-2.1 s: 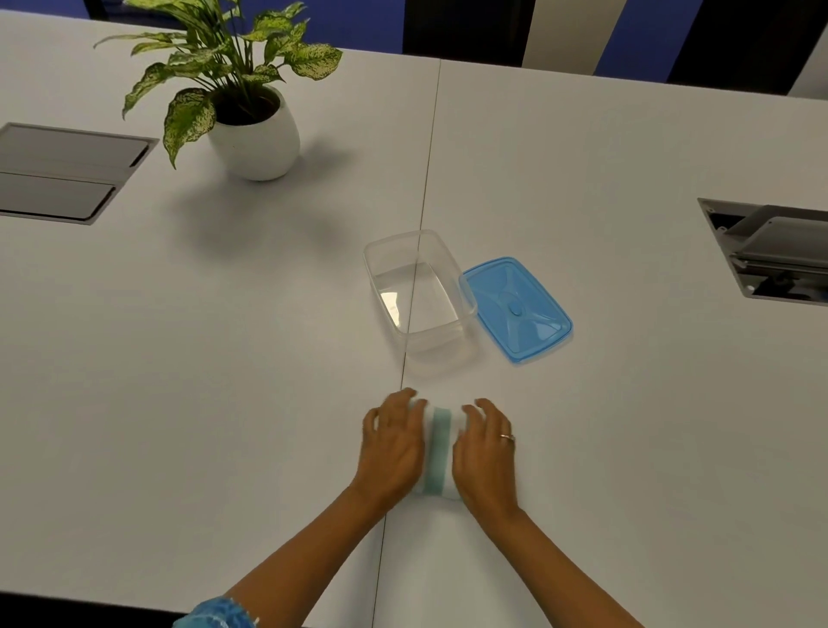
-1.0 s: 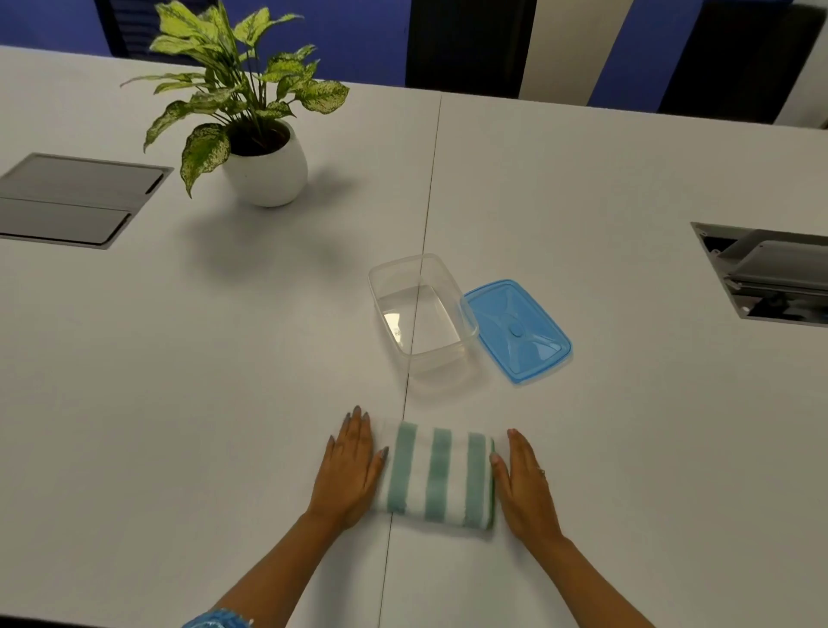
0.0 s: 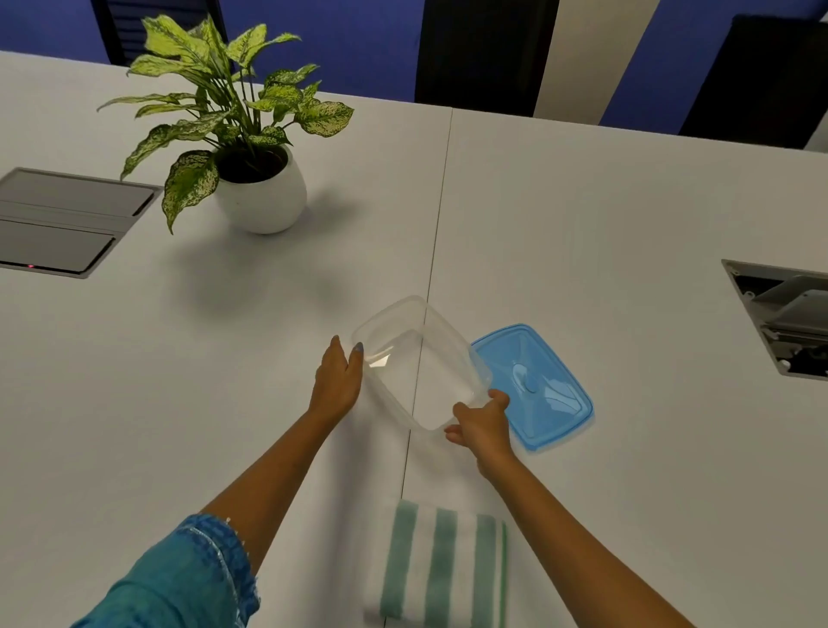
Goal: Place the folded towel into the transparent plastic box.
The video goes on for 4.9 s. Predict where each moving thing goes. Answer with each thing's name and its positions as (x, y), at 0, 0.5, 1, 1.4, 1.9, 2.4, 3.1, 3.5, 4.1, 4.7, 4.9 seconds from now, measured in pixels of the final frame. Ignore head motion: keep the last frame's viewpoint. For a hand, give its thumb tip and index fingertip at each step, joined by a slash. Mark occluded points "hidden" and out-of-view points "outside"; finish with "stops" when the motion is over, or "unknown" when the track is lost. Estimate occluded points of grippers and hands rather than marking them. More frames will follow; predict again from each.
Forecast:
green and white striped towel: (440, 567) (440, 567) (440, 567) (438, 568) (441, 605) (463, 530) (451, 445) stops
transparent plastic box: (422, 366) (445, 427) (450, 451) stops
left hand: (359, 344)/(337, 335) (383, 402)/(382, 406) (364, 436)/(367, 443) (385, 517)/(379, 531) (405, 583)/(403, 550) (414, 471)/(415, 467) (423, 393)/(413, 404) (435, 407)/(403, 406) (442, 451)/(421, 397) (394, 422)/(374, 391) (387, 431)/(388, 415)
right hand: (456, 406)/(485, 389) (516, 429)/(518, 402) (533, 455)/(536, 446) (504, 548)/(507, 545) (490, 599)/(486, 575) (530, 522)/(519, 503) (481, 430)/(485, 426) (466, 432)/(502, 418) (461, 456)/(475, 413) (511, 454)/(525, 422) (517, 465)/(529, 423)

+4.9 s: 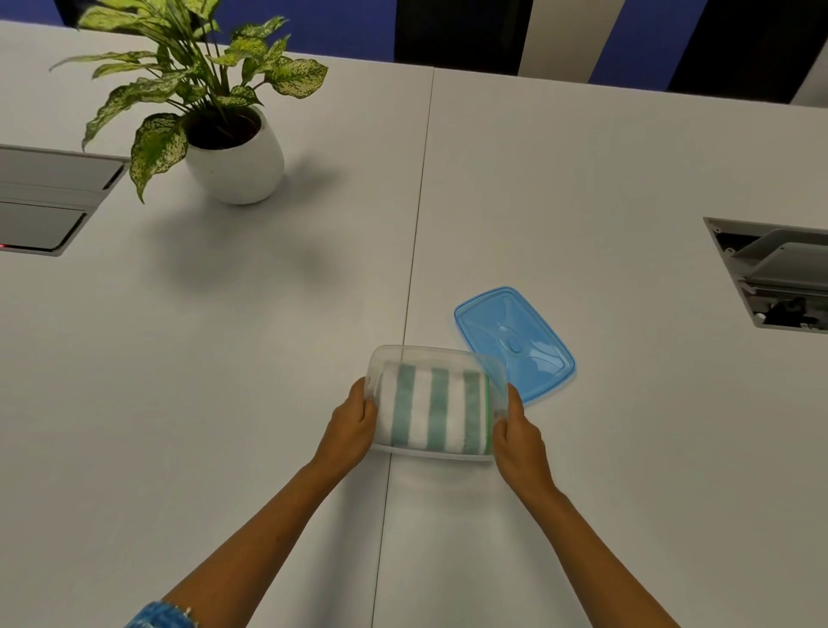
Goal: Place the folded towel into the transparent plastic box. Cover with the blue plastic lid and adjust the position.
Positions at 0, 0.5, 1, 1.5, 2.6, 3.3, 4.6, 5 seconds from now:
green and white striped towel: (436, 409) (434, 429) stops
transparent plastic box: (436, 403) (433, 424) (436, 426) (435, 426) (434, 436) (434, 436) (434, 436) (435, 447)
blue plastic lid: (514, 344) (514, 344) (514, 351) (544, 281) (436, 431) (435, 419) (436, 432) (435, 434)
left hand: (373, 392)/(374, 378) (369, 414)/(364, 393) (374, 413)/(369, 391) (371, 413)/(368, 392) (366, 390)/(367, 376) (373, 362)/(377, 362) (374, 375)/(374, 363) (378, 433)/(364, 409)
right hand: (501, 420)/(512, 380) (521, 406)/(505, 412) (517, 414)/(517, 419) (572, 324)/(581, 326) (505, 387)/(513, 385) (504, 383)/(510, 377) (514, 384)/(511, 386) (496, 449)/(502, 459)

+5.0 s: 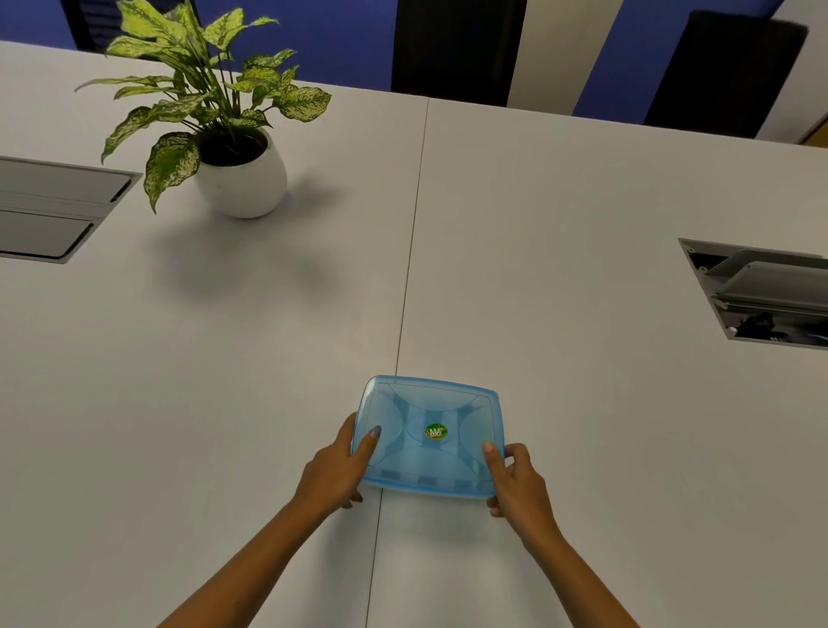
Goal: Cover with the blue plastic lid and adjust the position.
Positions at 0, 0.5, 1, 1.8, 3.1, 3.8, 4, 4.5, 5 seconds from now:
left hand: (376, 429)/(363, 409) (377, 440)/(362, 425) (375, 447)/(361, 428) (374, 447)/(362, 427) (373, 445)/(359, 424) (376, 437)/(362, 420) (375, 442)/(359, 425) (381, 371)/(378, 373) (376, 371)/(380, 378)
right hand: (487, 446)/(493, 457) (486, 454)/(491, 471) (485, 463)/(484, 481) (487, 473)/(488, 486) (477, 468)/(491, 474) (478, 469)/(486, 475) (476, 473)/(483, 478) (481, 383)/(482, 400) (479, 392)/(481, 396)

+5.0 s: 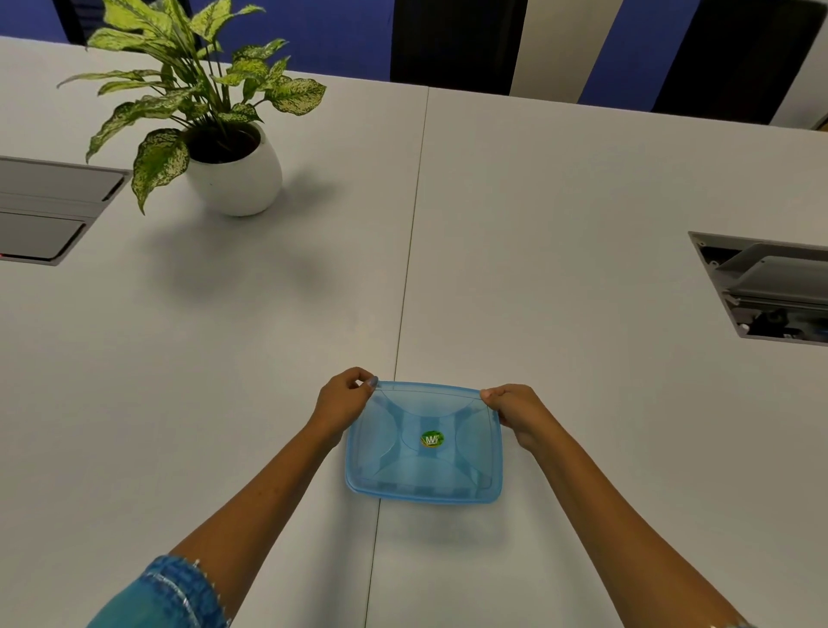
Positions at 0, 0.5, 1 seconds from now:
left hand: (373, 375)/(377, 383) (363, 404)/(361, 404) (357, 450)/(356, 441)
right hand: (479, 396)/(481, 401) (482, 417)/(485, 428) (482, 471)/(493, 481)

